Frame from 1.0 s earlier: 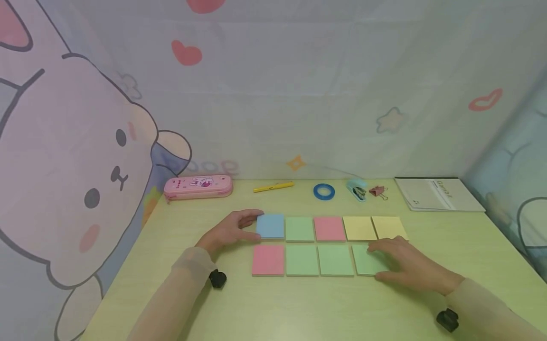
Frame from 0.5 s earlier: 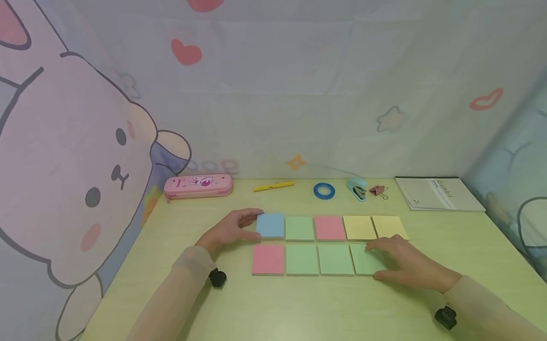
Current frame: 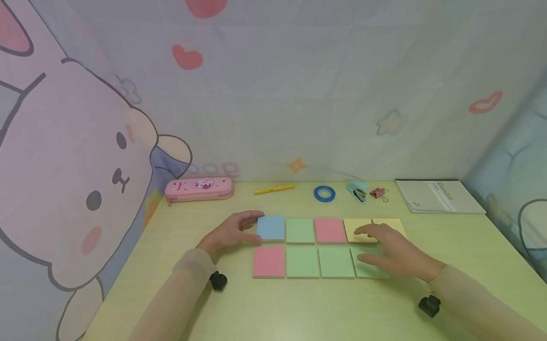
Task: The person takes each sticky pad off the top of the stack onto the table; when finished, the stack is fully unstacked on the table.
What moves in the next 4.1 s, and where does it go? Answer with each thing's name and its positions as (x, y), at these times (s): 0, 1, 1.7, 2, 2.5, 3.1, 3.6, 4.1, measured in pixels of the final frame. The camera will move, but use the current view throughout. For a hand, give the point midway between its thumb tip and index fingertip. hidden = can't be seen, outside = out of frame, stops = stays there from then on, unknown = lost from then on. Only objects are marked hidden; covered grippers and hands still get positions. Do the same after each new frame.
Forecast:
blue sticky pad: (271, 227) (272, 227) (305, 225) (360, 233) (408, 256) (410, 262) (403, 261) (403, 261)
right hand: (349, 240) (269, 225) (300, 223) (353, 232) (397, 253) (399, 258) (393, 257) (393, 257)

